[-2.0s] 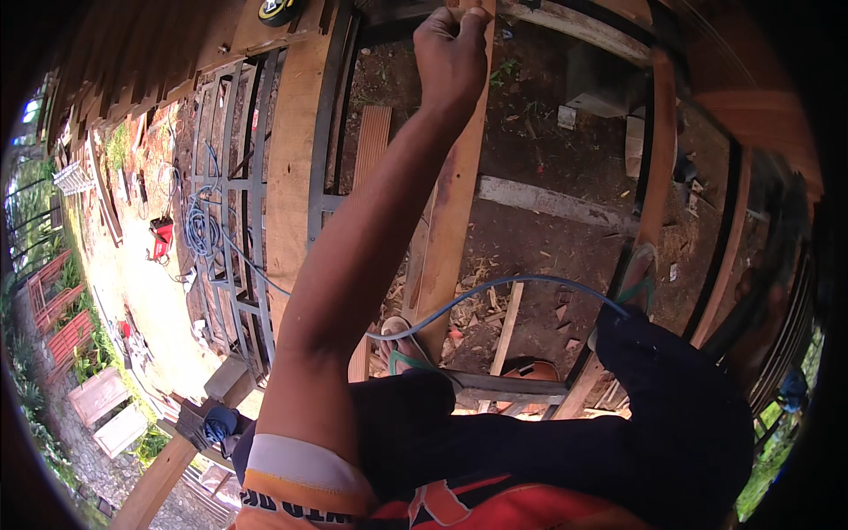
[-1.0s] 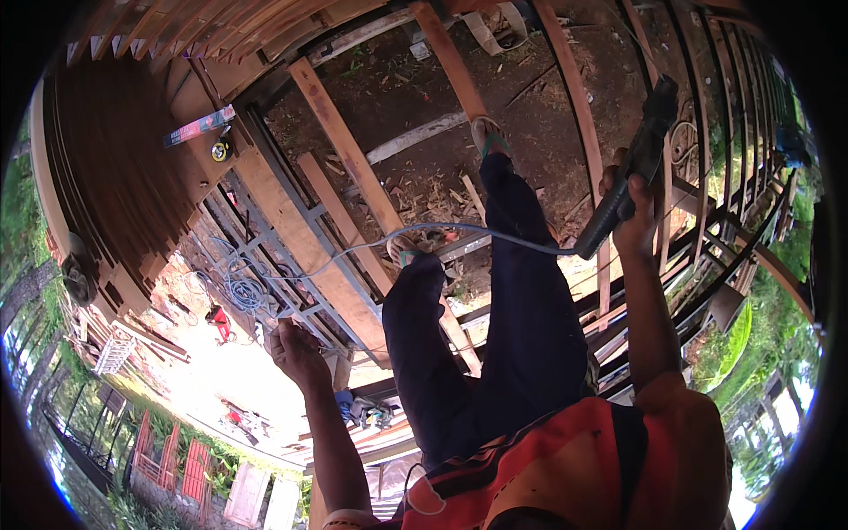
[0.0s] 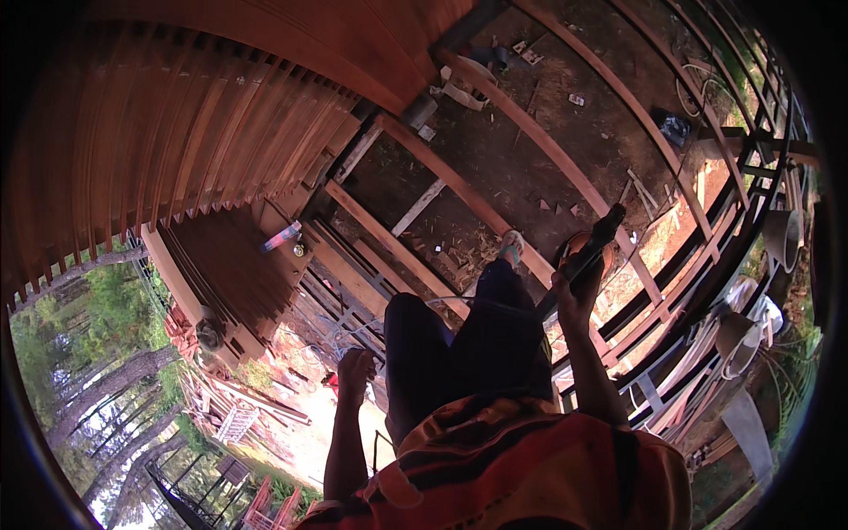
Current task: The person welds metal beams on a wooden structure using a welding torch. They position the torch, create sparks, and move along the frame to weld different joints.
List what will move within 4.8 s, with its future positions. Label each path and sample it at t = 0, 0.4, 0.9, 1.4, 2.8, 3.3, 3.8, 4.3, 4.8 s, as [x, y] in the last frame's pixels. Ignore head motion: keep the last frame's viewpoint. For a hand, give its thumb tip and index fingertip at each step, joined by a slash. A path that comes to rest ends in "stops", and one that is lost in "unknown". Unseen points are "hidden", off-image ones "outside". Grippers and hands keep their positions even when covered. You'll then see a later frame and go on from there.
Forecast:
black welding electrode holder with rod and cable: [588, 252] [600, 259] [561, 347] [490, 387] [405, 344] [390, 352] [385, 344] [363, 348] [347, 373]
small wood piece: hidden hidden hidden hidden [376, 100] [397, 201] [413, 230] [414, 234] hidden
left hand: [364, 351]/[368, 360] [335, 328]/[337, 338] [284, 243]/[285, 250] [289, 202]/[286, 209] [381, 100]/[380, 104] [393, 205]/[399, 197] [417, 230]/[418, 227] [410, 232]/[414, 235] [393, 233]/[396, 232]
right hand: [556, 277]/[581, 249] [566, 271]/[598, 257] [531, 325]/[566, 349] [459, 367]/[496, 393] [381, 330]/[402, 353] [369, 340]/[389, 358] [366, 327]/[380, 350] [345, 330]/[365, 358] [333, 354]/[344, 382]

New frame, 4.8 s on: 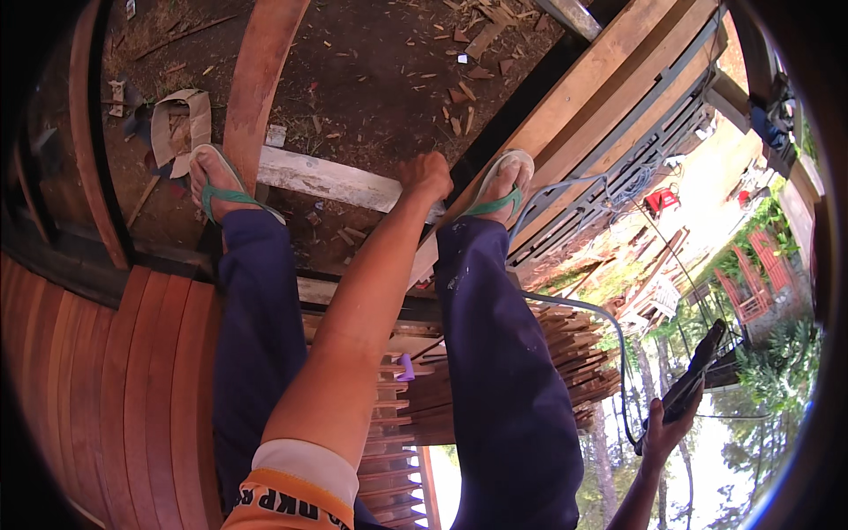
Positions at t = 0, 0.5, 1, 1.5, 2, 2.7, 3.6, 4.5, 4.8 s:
black welding electrode holder with rod and cable: [692, 375] [680, 373] [672, 369] [656, 364] [632, 350] [629, 348] [637, 346] [644, 333] [637, 334]
left hand: [441, 189]/[439, 178] [440, 201]/[436, 186] [439, 200]/[438, 189] [438, 200]/[442, 196] [437, 197]/[446, 199] [442, 205]/[447, 193] [438, 198]/[437, 199] [435, 201]/[438, 191] [436, 208]/[440, 199]
right hand: [654, 401]/[701, 380] [625, 415]/[688, 380] [615, 417]/[682, 375] [601, 421]/[674, 367] [586, 415]/[660, 348] [573, 413]/[657, 349] [581, 413]/[659, 348] [590, 399]/[665, 334] [589, 401]/[660, 336]

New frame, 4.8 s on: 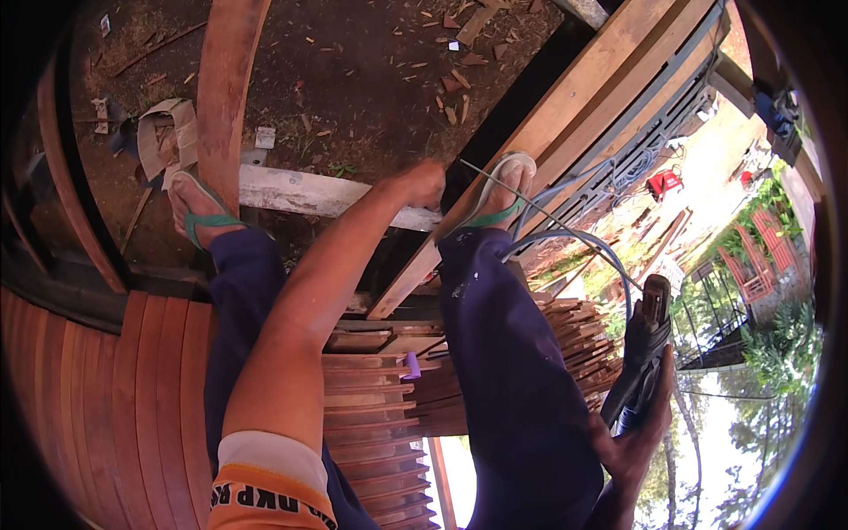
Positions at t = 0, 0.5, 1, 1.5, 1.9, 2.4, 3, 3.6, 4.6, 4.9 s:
black welding electrode holder with rod and cable: [643, 348] [647, 347] [642, 346] [633, 349] [630, 349] [589, 321] [567, 295] [557, 307] [565, 281] [562, 275]
right hand: [591, 418]/[666, 349] [589, 420]/[668, 349] [587, 421]/[668, 347] [582, 418]/[662, 346] [582, 417]/[658, 343] [570, 404]/[612, 320] [558, 387]/[591, 299] [547, 393]/[580, 303] [571, 382]/[598, 279] [569, 374]/[593, 268]

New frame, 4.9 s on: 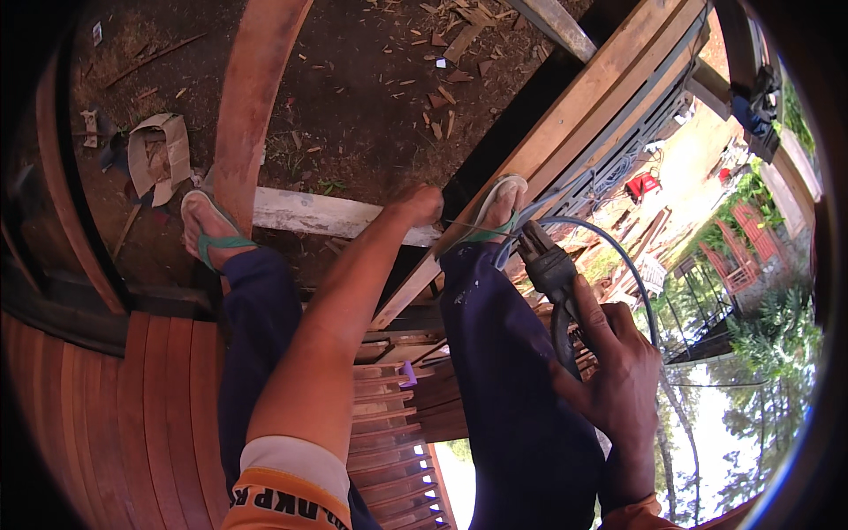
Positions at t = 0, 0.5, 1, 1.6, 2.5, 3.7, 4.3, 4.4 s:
black welding electrode holder with rod and cable: [556, 284] [530, 272] [521, 264] [512, 248] [558, 264] [528, 281] [518, 278] [516, 277]
left hand: [429, 215]/[432, 213] [431, 212]/[428, 203] [429, 212]/[424, 192] [430, 212]/[421, 189] [425, 214]/[412, 189] [416, 223]/[428, 216] [421, 223]/[435, 220] [419, 223]/[434, 220]
right hand: [567, 367]/[583, 276] [547, 360]/[552, 265] [541, 352]/[540, 259] [544, 332]/[528, 240] [571, 349]/[579, 259] [541, 362]/[543, 277] unknown

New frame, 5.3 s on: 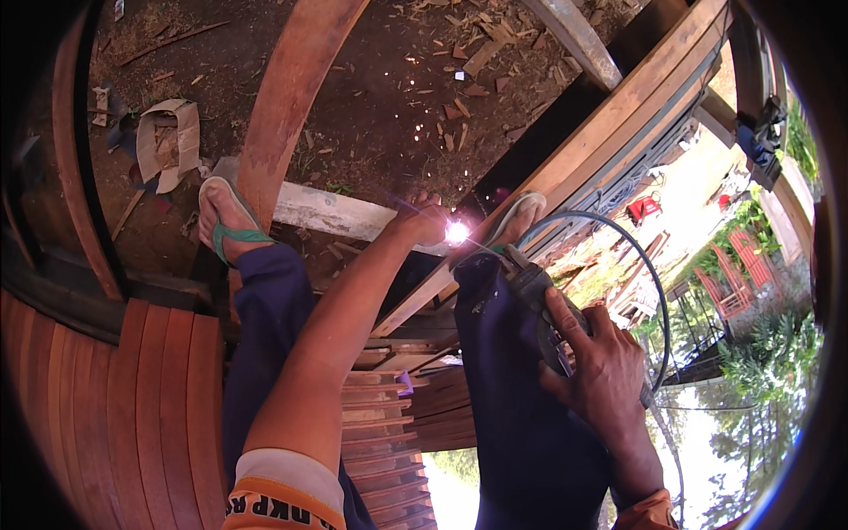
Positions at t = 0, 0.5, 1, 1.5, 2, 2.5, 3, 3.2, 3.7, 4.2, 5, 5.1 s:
black welding electrode holder with rod and cable: [538, 295] [547, 290] [542, 296] [547, 303] [544, 297] [546, 301] [553, 277] [558, 238] [556, 187] [556, 207] [554, 298] [548, 299]
small wood piece: hidden hidden hidden [454, 167] [460, 164] [461, 162] [460, 159] [459, 155] [462, 137] [461, 161] hidden hidden
left hand: [446, 230]/[447, 222] [434, 230]/[450, 235] [438, 226]/[445, 227] [457, 176]/[461, 172] [460, 174]/[465, 164] [460, 172]/[465, 159] [459, 169]/[466, 155] [459, 168]/[468, 150] [454, 152]/[472, 127] [432, 192]/[461, 162] [449, 370]/[460, 364] [455, 366]/[466, 359]
right hand: [551, 370]/[550, 292] [557, 368]/[562, 290] [553, 374]/[562, 293] [553, 381]/[563, 299] [550, 378]/[562, 296] [551, 384]/[563, 300] [566, 363]/[576, 272] [591, 320]/[581, 226] [592, 252]/[571, 171] [575, 266]/[565, 184] [550, 364]/[573, 292] [547, 365]/[568, 295]

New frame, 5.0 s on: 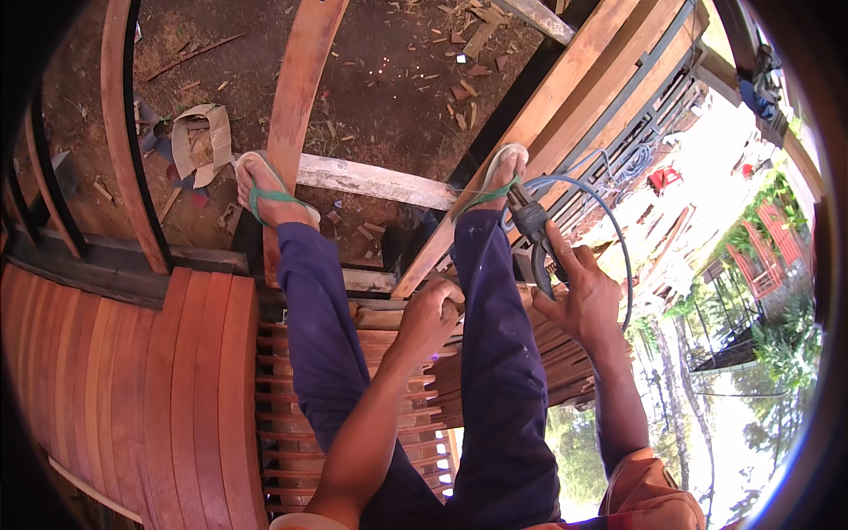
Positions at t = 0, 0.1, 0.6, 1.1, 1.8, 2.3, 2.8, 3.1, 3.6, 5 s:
left hand: [448, 305]/[458, 299] [453, 301]/[463, 295] [499, 289]/[491, 234] [500, 275]/[484, 218] [525, 300]/[515, 239] [506, 274]/[481, 212] [497, 263]/[468, 201] [532, 302]/[521, 238] unknown

